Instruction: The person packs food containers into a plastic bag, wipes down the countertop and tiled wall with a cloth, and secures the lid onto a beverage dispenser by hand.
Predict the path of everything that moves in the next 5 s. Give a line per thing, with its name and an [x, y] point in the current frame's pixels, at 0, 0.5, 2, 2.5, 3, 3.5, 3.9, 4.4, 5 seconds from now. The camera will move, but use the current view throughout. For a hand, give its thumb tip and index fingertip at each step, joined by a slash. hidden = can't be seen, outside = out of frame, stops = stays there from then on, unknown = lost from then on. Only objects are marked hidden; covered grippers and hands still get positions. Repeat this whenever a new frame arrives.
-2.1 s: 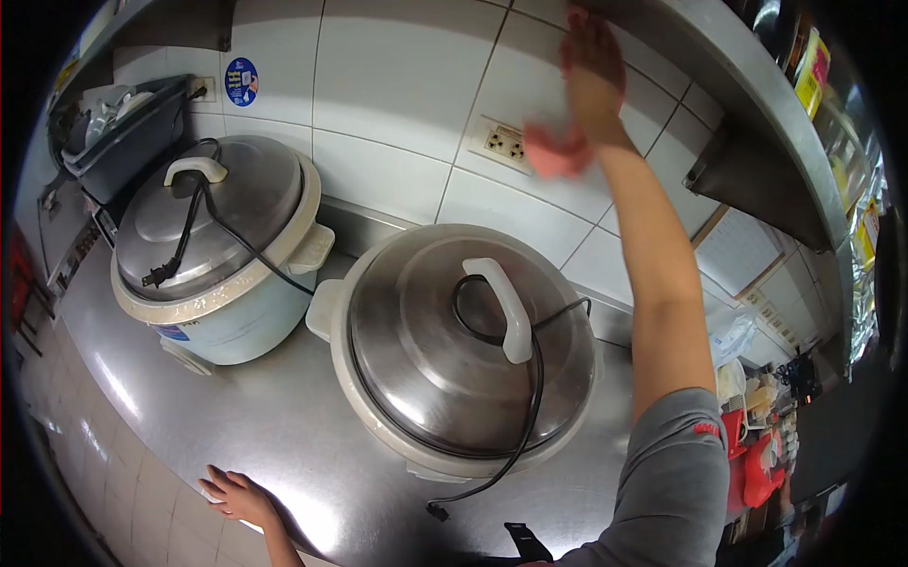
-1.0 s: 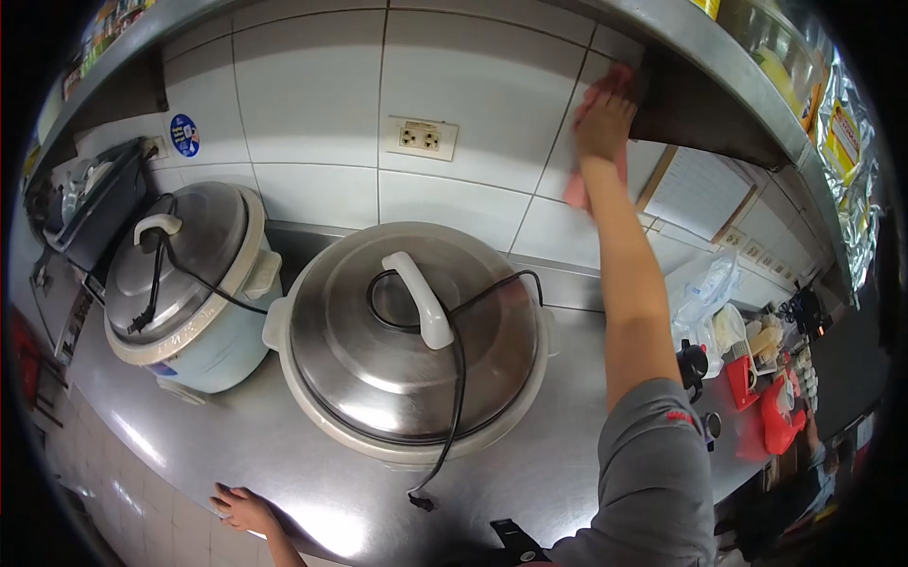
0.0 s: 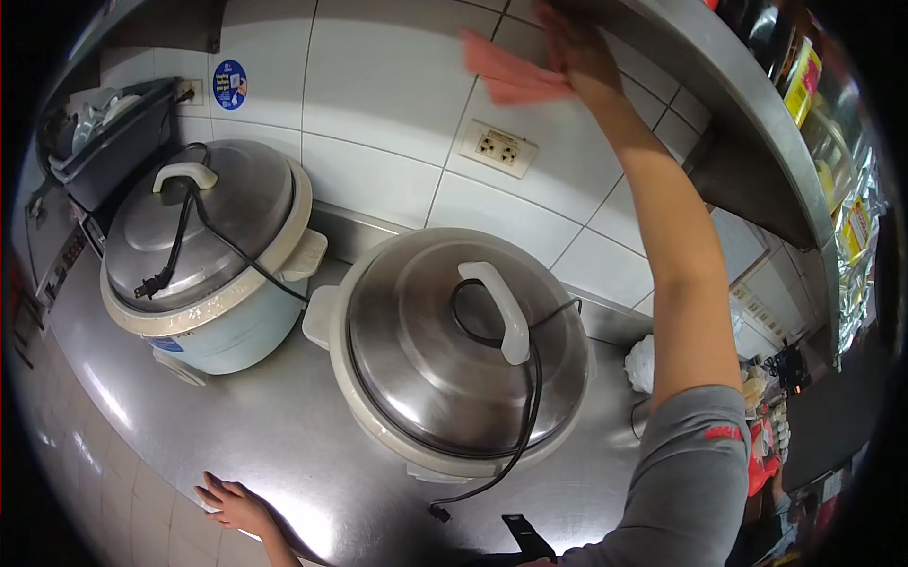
pink cleaning cloth: [519, 74] [534, 113] [541, 91] [597, 160] [520, 173] [551, 120] [633, 215] [600, 267] [615, 377]
right hand: [546, 22]/[536, 3] [564, 59]/[553, 20] [494, 75]/[490, 50] [548, 145]/[518, 113] [498, 122]/[469, 92] [537, 145]/[505, 117] [622, 169]/[607, 136] [576, 263]/[567, 235] [648, 352]/[644, 329]

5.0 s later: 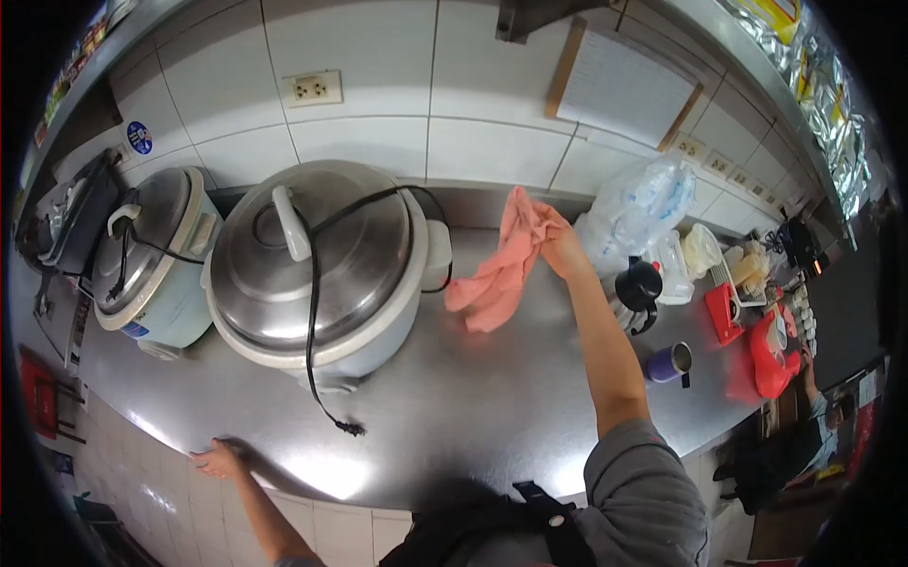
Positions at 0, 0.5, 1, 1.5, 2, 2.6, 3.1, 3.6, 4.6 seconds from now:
pink cleaning cloth: [504, 262] [440, 339] [518, 82] [526, 60] [521, 84] [512, 141] [496, 159] [536, 142] [517, 167]
left hand: [207, 436]/[186, 444] [234, 443]/[219, 453] stops
right hand: [539, 226]/[529, 201] [453, 342]/[455, 318] [510, 113]/[517, 89] [510, 88]/[517, 63] [500, 113]/[511, 88] [498, 150]/[505, 126] [496, 156]/[503, 131] [538, 150]/[534, 127] [555, 128]/[559, 125]

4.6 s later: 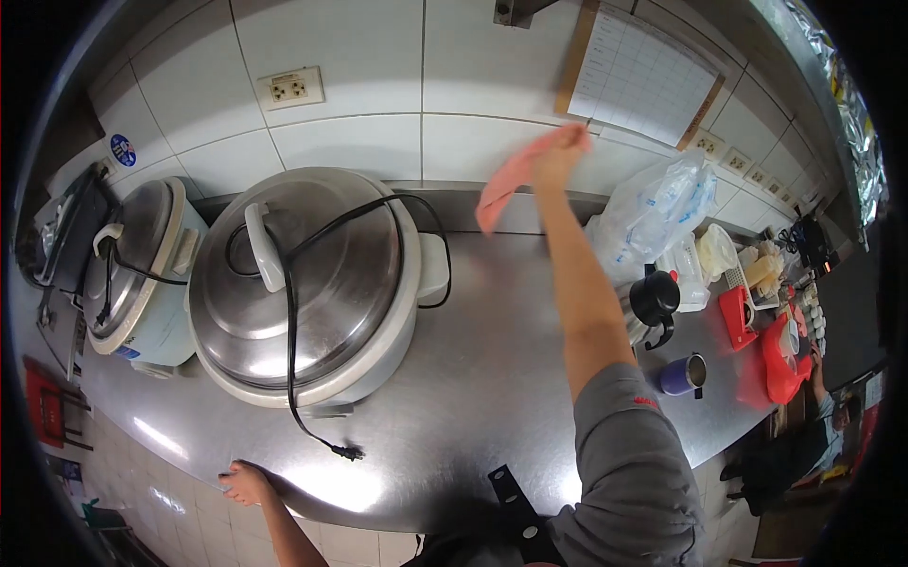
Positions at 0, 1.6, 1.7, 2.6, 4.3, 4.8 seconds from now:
pink cleaning cloth: [522, 167] [496, 197] [528, 201] [501, 202] [510, 277] [512, 472]
right hand: [565, 123]/[569, 119] [507, 164]/[503, 167] [539, 179]/[544, 172] [510, 179]/[517, 178] [484, 249]/[479, 244] [484, 493]/[472, 477]

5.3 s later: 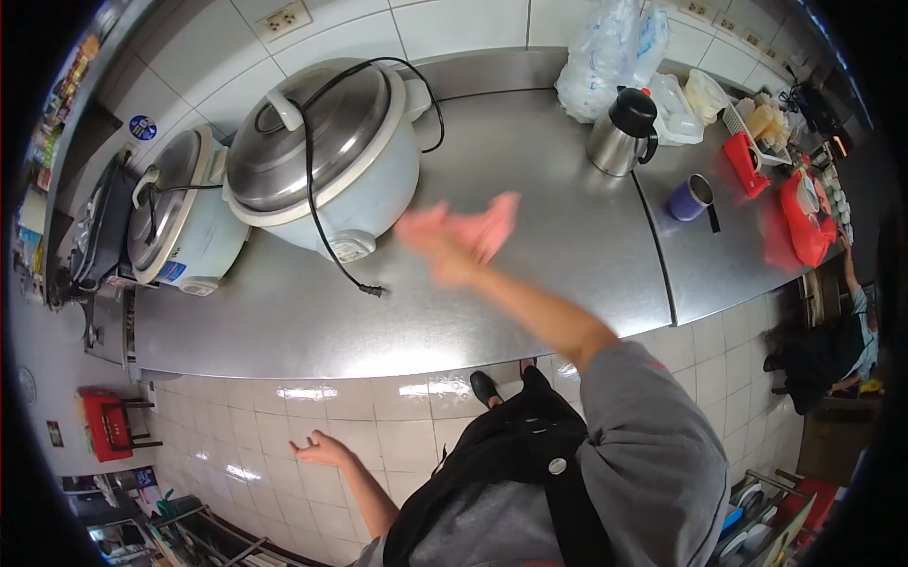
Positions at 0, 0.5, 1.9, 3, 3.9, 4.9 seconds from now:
pink cleaning cloth: [468, 231] [455, 330] [285, 294] [203, 356] [465, 297] [521, 354]
left hand: [313, 428]/[289, 435] [298, 384]/[277, 375] [279, 287]/[271, 272] [206, 359]/[208, 362] [428, 372]/[420, 352] [466, 473]/[461, 461]
right hand: [423, 243]/[413, 239] [454, 324]/[426, 315] [344, 221]/[400, 177] [384, 259]/[395, 239] [439, 318]/[442, 286] [514, 356]/[507, 339]

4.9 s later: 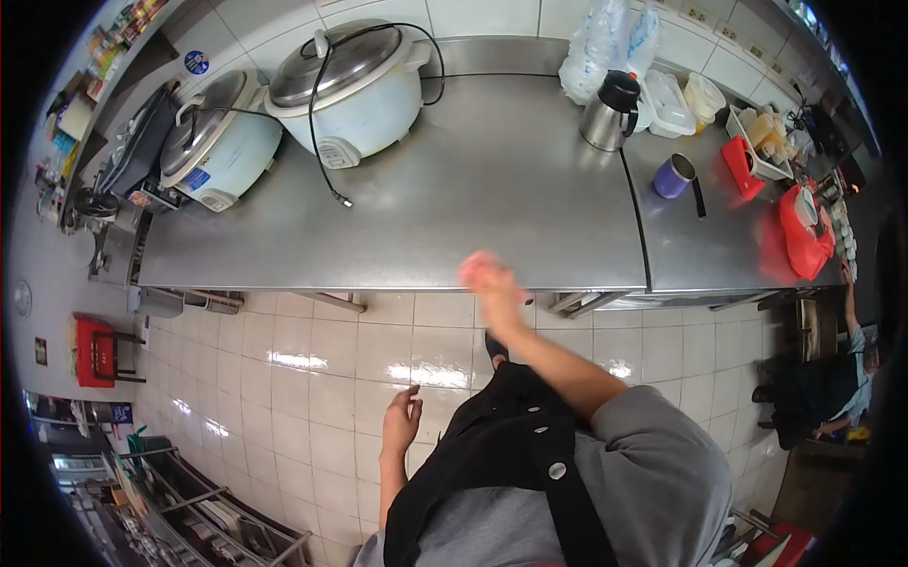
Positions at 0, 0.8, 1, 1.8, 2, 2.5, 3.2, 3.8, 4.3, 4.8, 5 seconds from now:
pink cleaning cloth: [485, 274] [420, 164] [392, 303] [720, 268] [725, 259] [736, 246] [748, 232] [748, 232] [748, 232] [716, 225] [699, 225]
purple steel tumbler: [672, 176] [672, 176] [672, 176] [672, 176] [672, 176] [672, 176] [672, 176] [672, 176] [694, 179] [833, 287] [849, 344]
black marker pen: [698, 197] [698, 197] [698, 197] [698, 197] [698, 197] [698, 197] [759, 145] [765, 130] [763, 134] hidden hidden
left hand: [418, 398]/[415, 386] [440, 413]/[435, 407] [435, 380]/[427, 372] [497, 448]/[494, 443] [497, 440]/[495, 435] [647, 243]/[645, 235] [678, 259]/[675, 252] [698, 197]/[673, 166] [714, 191]/[687, 162] [836, 288]/[839, 251] [853, 336]/[860, 327]
right hand: [481, 283]/[477, 266] [410, 153]/[411, 143] [380, 303]/[365, 300] [727, 251]/[725, 244] [735, 250]/[734, 244] [743, 229]/[747, 217] [757, 140]/[763, 131] [764, 123]/[766, 123] [757, 160]/[761, 147] [712, 238]/[717, 216] [699, 226]/[707, 204]

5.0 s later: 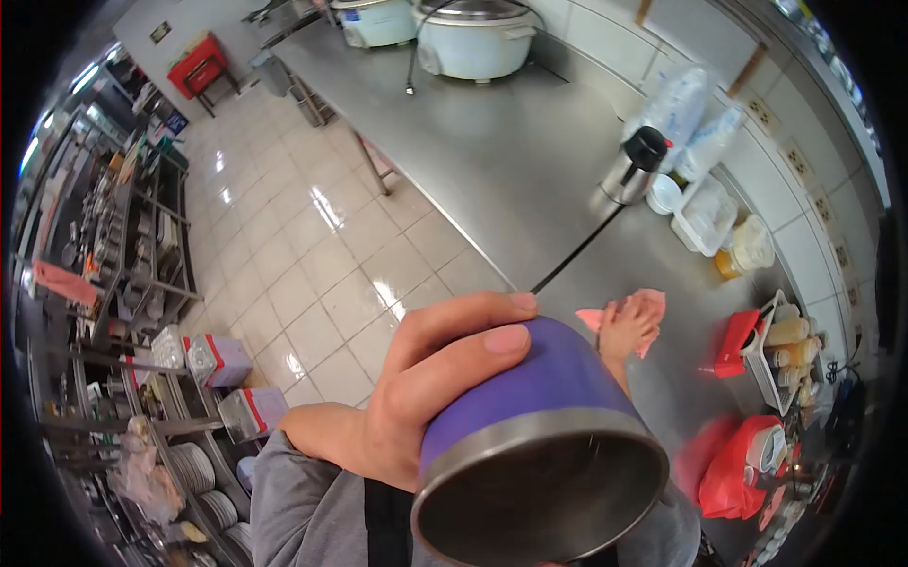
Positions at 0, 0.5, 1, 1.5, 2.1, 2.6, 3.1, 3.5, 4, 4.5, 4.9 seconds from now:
pink cleaning cloth: [631, 318] [640, 307] [591, 167] [540, 77] [533, 90] [509, 197] [479, 214] [428, 175] [348, 115] [346, 107] [320, 85]
purple steel tumbler: [536, 439] [256, 265] [354, 28] [403, 64] [436, 83] stops
left hand: [545, 418]/[511, 330] [255, 293]/[168, 206] [370, 16]/outside [421, 59]/[398, 48] [445, 87]/[419, 71] [376, 183]/[347, 164] [310, 351]/[302, 348] [320, 270]/[320, 265] [305, 347]/[304, 350] [255, 226]/[255, 227] [253, 183]/[254, 184]
right hand: [621, 303]/[646, 294] [628, 293]/[643, 287] [573, 208]/[580, 190] [537, 61]/[538, 50] [519, 88]/[525, 80] [482, 197]/[495, 184] [470, 191]/[480, 185] [406, 185]/[403, 169] [337, 122]/[332, 116] [331, 113]/[325, 98] [310, 86]/[305, 76]

